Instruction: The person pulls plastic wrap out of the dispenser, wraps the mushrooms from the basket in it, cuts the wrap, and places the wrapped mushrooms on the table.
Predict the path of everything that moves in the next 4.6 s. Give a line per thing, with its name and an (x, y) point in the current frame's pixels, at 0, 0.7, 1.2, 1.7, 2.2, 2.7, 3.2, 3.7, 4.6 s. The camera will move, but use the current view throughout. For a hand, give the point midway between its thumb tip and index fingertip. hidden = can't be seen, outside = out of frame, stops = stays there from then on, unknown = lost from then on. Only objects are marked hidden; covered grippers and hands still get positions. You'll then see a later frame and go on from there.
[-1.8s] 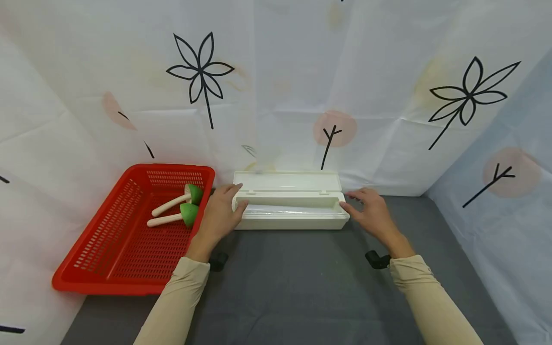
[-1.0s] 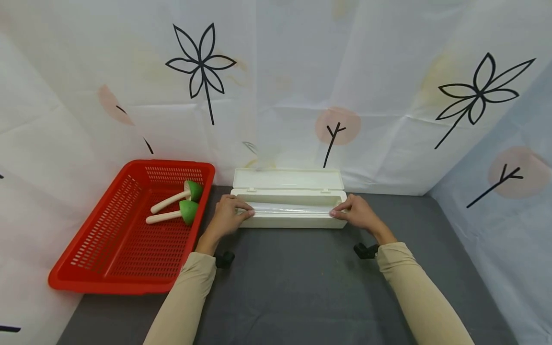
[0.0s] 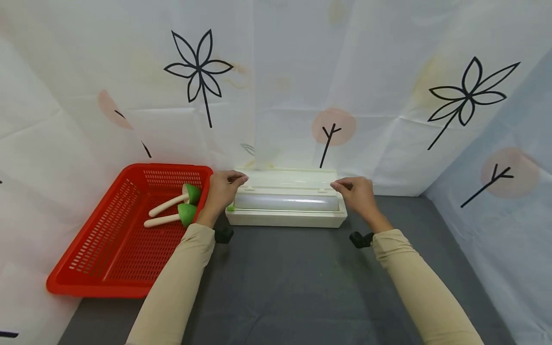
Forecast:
clear plastic wrap: (288, 190) (289, 183) (289, 180) (290, 175) (290, 172) (292, 173) (294, 188) (291, 247) (287, 262)
left hand: (245, 178) (243, 168) (241, 161) (238, 152) (235, 146) (235, 150) (233, 175) (236, 246) (244, 309)
right hand: (332, 185) (337, 175) (342, 167) (347, 158) (353, 151) (358, 158) (362, 181) (350, 247) (330, 306)

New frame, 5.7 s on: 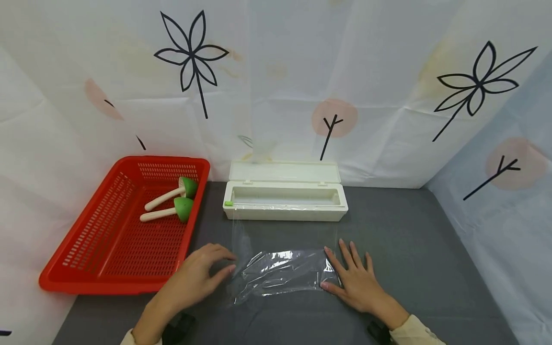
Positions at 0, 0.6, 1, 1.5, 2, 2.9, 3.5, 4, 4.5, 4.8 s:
toy mushroom with green cap: (172, 211) (172, 211) (174, 211) (164, 198) (252, 222) (299, 252) (293, 236) stops
clear plastic wrap: (285, 264) (284, 262) (284, 262) (284, 262) (284, 262) (284, 262) (285, 260) (289, 239) (288, 229) (288, 230)
left hand: (232, 267) (168, 207) (167, 212) (153, 202) (241, 226) (289, 252) (243, 297) (241, 249) (243, 212) (244, 215)
right hand: (323, 267) (324, 266) (324, 265) (323, 265) (323, 266) (330, 265) (333, 290) (336, 253) (332, 220) (328, 218)

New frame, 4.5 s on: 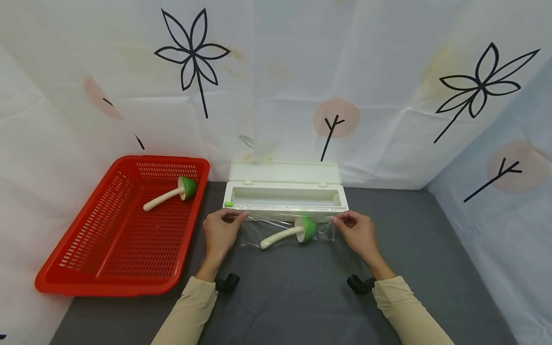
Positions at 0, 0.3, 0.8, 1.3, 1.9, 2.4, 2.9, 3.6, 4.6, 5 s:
toy mushroom with green cap: (294, 231) (294, 231) (295, 231) (299, 222) (304, 199) (310, 191) (313, 194) (319, 218) (301, 264) (303, 275)
clear plastic wrap: (288, 230) (288, 231) (288, 229) (288, 216) (291, 196) (292, 185) (293, 184) (295, 213) (291, 255) (292, 264)
left hand: (243, 213) (244, 216) (246, 213) (245, 201) (243, 180) (242, 168) (241, 166) (241, 193) (252, 251) (255, 265)
right hand: (332, 221) (329, 219) (329, 215) (331, 206) (336, 185) (343, 174) (346, 172) (348, 203) (330, 254) (330, 261)

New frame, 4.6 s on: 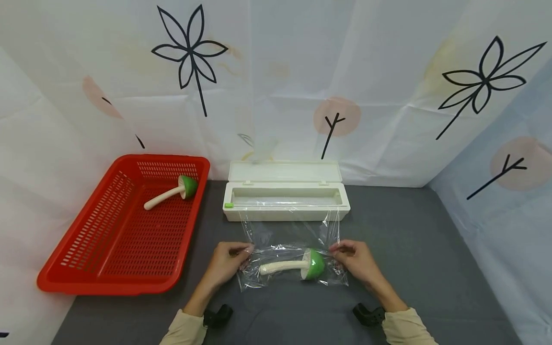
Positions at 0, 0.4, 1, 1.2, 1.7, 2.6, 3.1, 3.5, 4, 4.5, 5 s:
toy mushroom with green cap: (298, 265) (299, 279) (300, 266) (299, 265) (299, 261) (297, 243) (294, 241) (296, 242) (293, 236) (295, 236) (293, 223)
clear plastic wrap: (292, 254) (292, 262) (291, 254) (291, 254) (290, 250) (289, 239) (289, 238) (291, 238) (290, 233) (289, 233) (287, 221)
left hand: (252, 250) (255, 265) (248, 259) (252, 267) (254, 264) (258, 235) (257, 235) (263, 232) (269, 237) (266, 235) (259, 221)
right hand: (330, 253) (330, 260) (334, 251) (332, 253) (328, 260) (325, 237) (323, 236) (320, 235) (309, 239) (313, 235) (317, 217)

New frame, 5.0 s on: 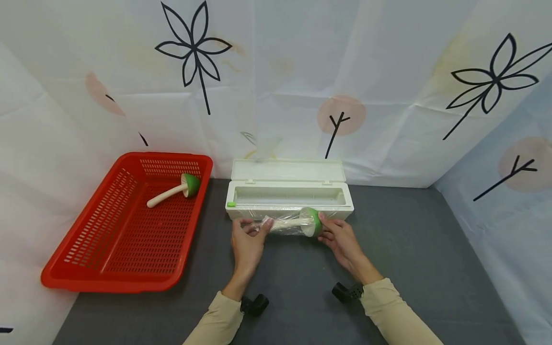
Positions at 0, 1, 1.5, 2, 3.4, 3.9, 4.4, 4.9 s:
toy mushroom with green cap: (296, 223) (297, 206) (299, 181) (300, 171) (299, 243) (293, 234) stops
clear plastic wrap: (290, 221) (290, 206) (291, 182) (293, 174) (292, 237) (288, 232) stops
left hand: (261, 221) (267, 207) (267, 183) (266, 173) (267, 240) (263, 239) (262, 237) (237, 197)
right hand: (320, 217) (313, 216) (316, 191) (319, 182) (324, 246) (308, 236) (311, 233) (337, 202)

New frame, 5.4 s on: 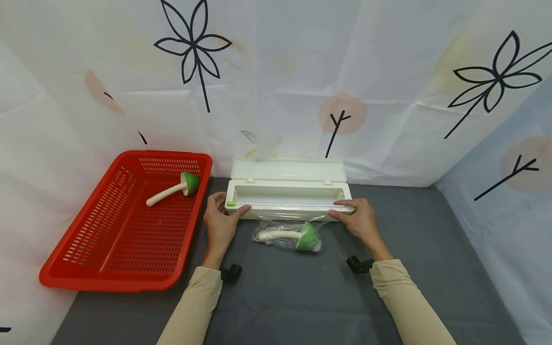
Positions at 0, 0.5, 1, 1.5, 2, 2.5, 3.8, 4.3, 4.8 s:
small green slide cutter: (230, 203) (236, 203) (245, 203) (258, 204) (258, 203) (258, 203) (273, 204) (297, 204) (321, 205)
left hand: (237, 200) (239, 201) (243, 203) (249, 205) stops
right hand: (332, 210) (333, 210) (332, 210) (332, 210) (332, 210) (322, 199) (270, 206) (297, 206) (321, 207)

